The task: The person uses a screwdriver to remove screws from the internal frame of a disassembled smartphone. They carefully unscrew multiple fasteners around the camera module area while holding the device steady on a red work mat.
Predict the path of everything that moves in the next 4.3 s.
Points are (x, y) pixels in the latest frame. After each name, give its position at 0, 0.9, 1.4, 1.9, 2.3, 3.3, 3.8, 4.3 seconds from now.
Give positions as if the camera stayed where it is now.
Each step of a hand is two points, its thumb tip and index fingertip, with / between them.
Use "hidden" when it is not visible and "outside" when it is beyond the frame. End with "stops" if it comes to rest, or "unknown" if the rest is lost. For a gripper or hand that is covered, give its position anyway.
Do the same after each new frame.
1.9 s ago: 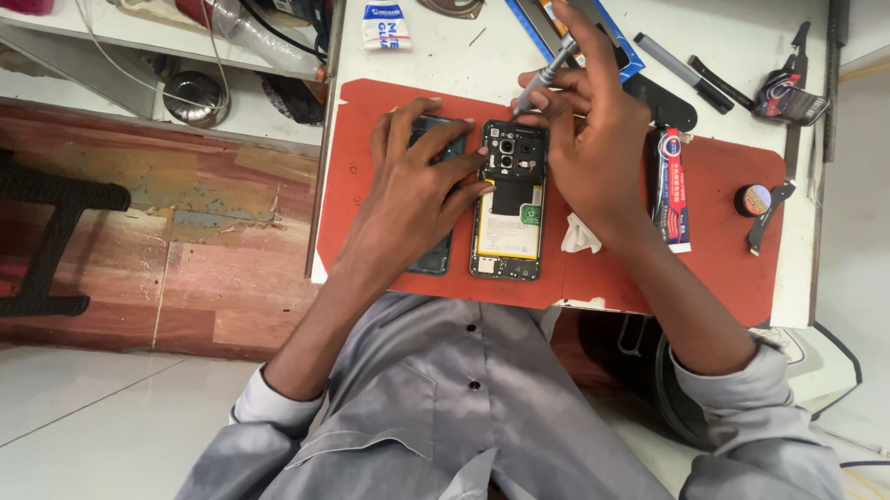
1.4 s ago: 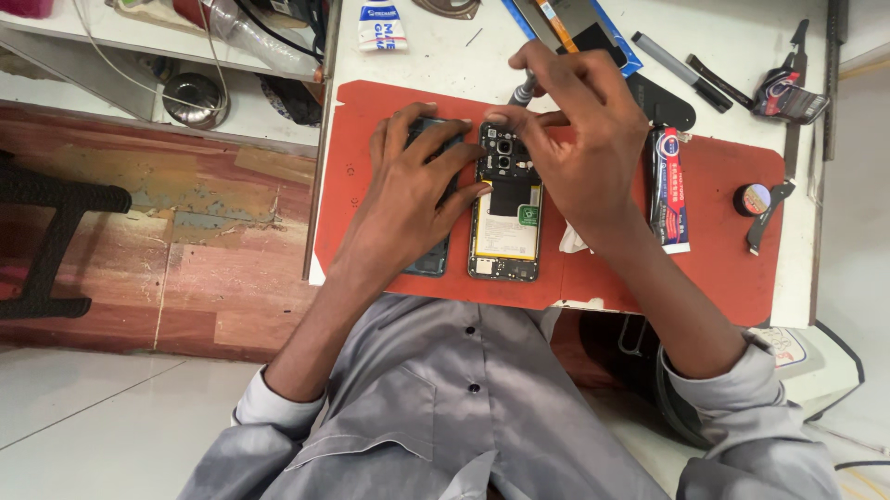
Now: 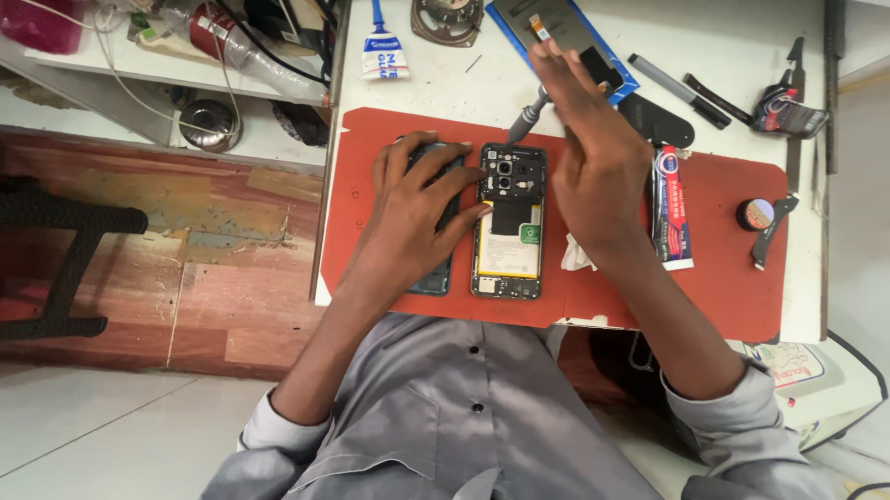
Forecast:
left hand: (484, 212)/(478, 174) (482, 213)/(478, 170) (485, 214)/(480, 171) (483, 213)/(478, 168) (483, 213)/(479, 176) (463, 172)/(471, 161) (488, 177)/(479, 152) (469, 168)/(489, 141)
right hand: (567, 119)/(539, 50) (573, 122)/(536, 47) (536, 122)/(542, 51) (566, 126)/(538, 58) (544, 123)/(541, 56) (564, 107)/(549, 48) (535, 123)/(539, 51) (568, 117)/(540, 52)

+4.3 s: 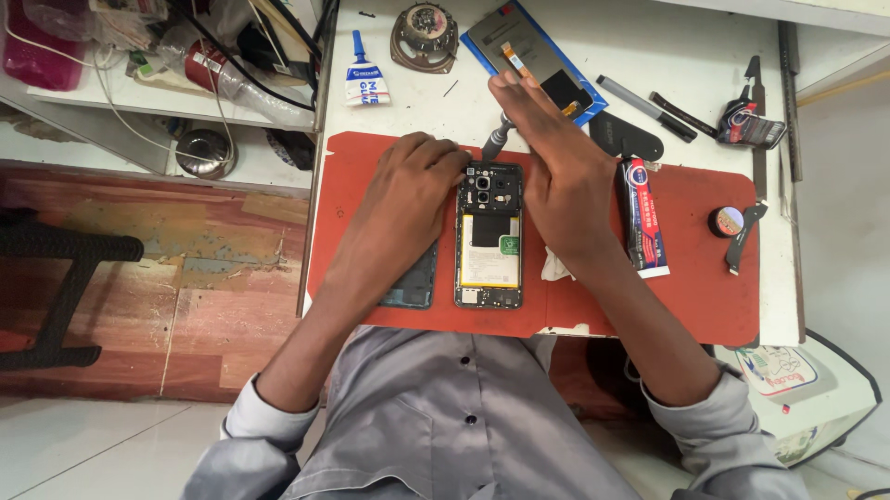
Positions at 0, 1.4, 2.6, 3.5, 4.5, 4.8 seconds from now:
silver-gray precision screwdriver: (501, 132) (525, 123) (504, 142) (511, 135) (511, 137) (518, 134)
left hand: (445, 185)/(463, 159) (416, 227)/(400, 220) (467, 239)/(459, 167) stops
right hand: (534, 134)/(502, 76) (525, 135)/(529, 69) (484, 146)/(493, 112) (538, 146)/(513, 91) (539, 139)/(511, 87) (552, 140)/(523, 81)

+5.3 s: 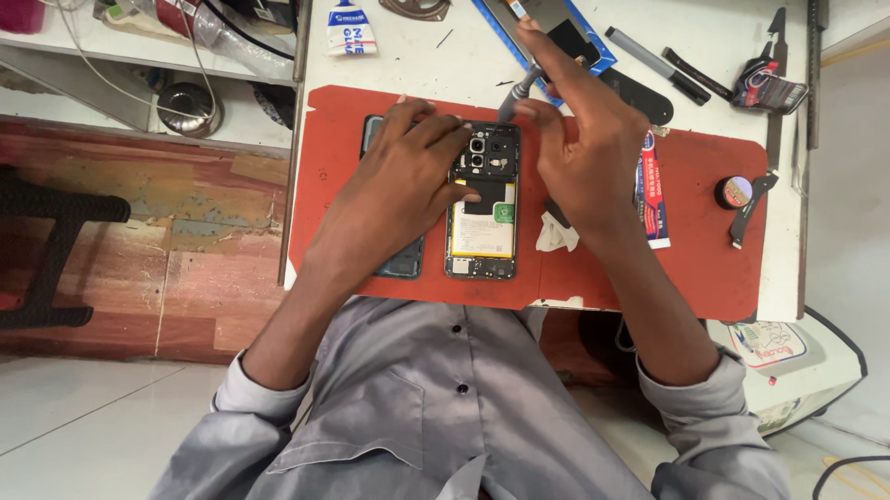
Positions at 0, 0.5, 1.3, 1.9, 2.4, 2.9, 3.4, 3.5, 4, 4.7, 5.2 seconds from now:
silver-gray precision screwdriver: (523, 86) (530, 84) (564, 71) (544, 85) (529, 90) (526, 84) (540, 92) stops
left hand: (474, 200)/(464, 128) (489, 188)/(481, 129) (462, 144)/(443, 146) (416, 184)/(396, 178) (416, 179)/(397, 168) (467, 195)/(462, 117) (465, 197)/(456, 120) (471, 195)/(461, 122) (465, 197)/(452, 129) stops
right hand: (546, 99)/(529, 29) (525, 98)/(534, 35) (552, 77)/(587, 9) (513, 95)/(547, 38) (547, 93)/(520, 50) (526, 83)/(522, 45) (565, 84)/(548, 34) (547, 90)/(548, 41) (574, 97)/(550, 26) (561, 96)/(557, 25) (567, 103)/(557, 23)

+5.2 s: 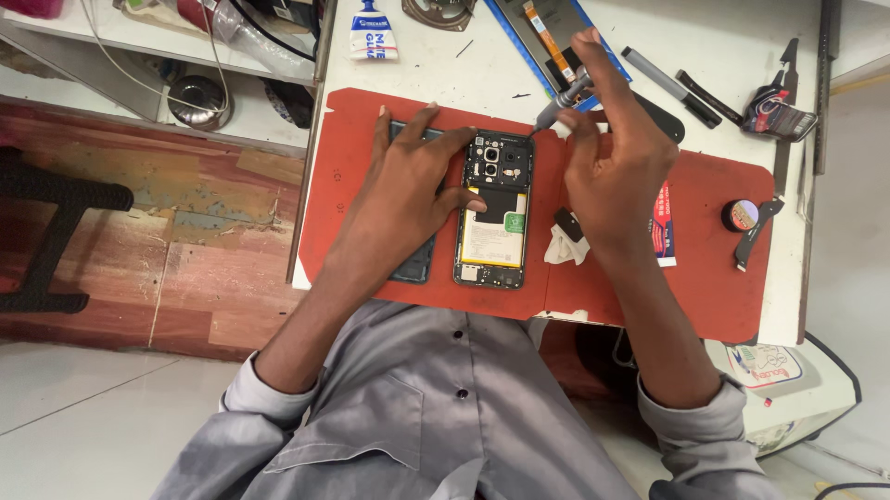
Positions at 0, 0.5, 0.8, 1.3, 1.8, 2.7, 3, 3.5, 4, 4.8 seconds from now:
silver-gray precision screwdriver: (565, 100) (565, 101) (568, 99) (572, 98) (559, 102) (569, 95) (565, 97) (577, 93) (584, 92) (519, 90)
left hand: (482, 206)/(471, 131) (485, 206)/(470, 128) (482, 206)/(470, 127) (480, 209)/(471, 130) (480, 205)/(472, 119) (480, 202)/(468, 130) (480, 204)/(472, 133) (502, 196)/(492, 140) (478, 156)/(480, 140) (430, 199)/(426, 173)
right hand: (588, 117)/(585, 38) (586, 106)/(584, 38) (601, 120)/(587, 45) (582, 108)/(587, 39) (593, 118)/(575, 45) (598, 107)/(588, 32) (587, 113)/(577, 39) (586, 109)/(604, 32) (571, 102)/(634, 23) (510, 100)/(524, 45)

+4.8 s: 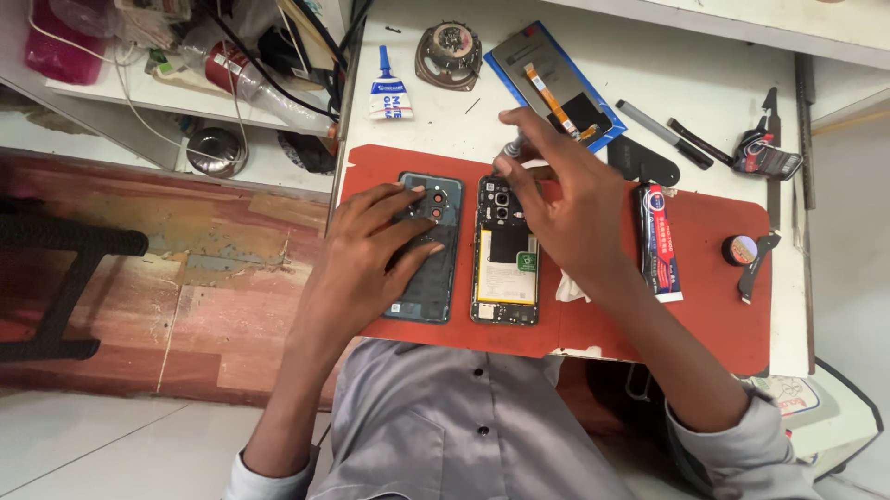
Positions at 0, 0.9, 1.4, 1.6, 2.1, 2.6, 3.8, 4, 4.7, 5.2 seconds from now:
left hand: (433, 247)/(428, 223) (482, 256)/(464, 177) (483, 256)/(471, 180) (482, 256)/(468, 183) (482, 253)/(468, 183) (483, 251)/(468, 182) (482, 249)/(469, 183) (483, 249)/(469, 184) (469, 217)/(458, 182) (457, 237)/(446, 226)
right hand: (504, 157)/(514, 110) (500, 153)/(485, 114) (537, 152)/(507, 101) (533, 166)/(505, 111) (523, 158)/(512, 101) (543, 157)/(510, 102) (542, 157)/(510, 100) (533, 162)/(514, 103) (510, 155)/(541, 92) (508, 155)/(531, 85)

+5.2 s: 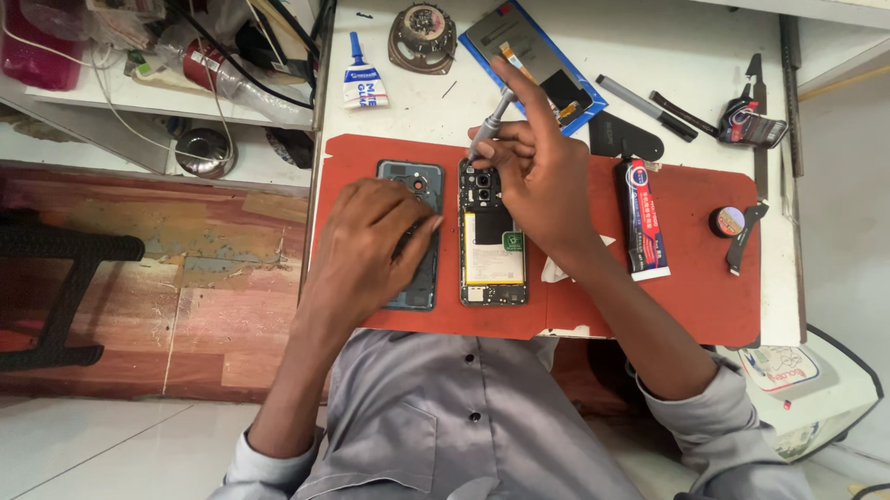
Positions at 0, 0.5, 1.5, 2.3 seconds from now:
left hand: (435, 222)/(423, 211) (419, 238)/(407, 221) (454, 247)/(443, 218) (425, 184)/(418, 169)
right hand: (483, 136)/(501, 63) (456, 151)/(467, 103) (493, 148)/(476, 91) (486, 158)/(481, 87)

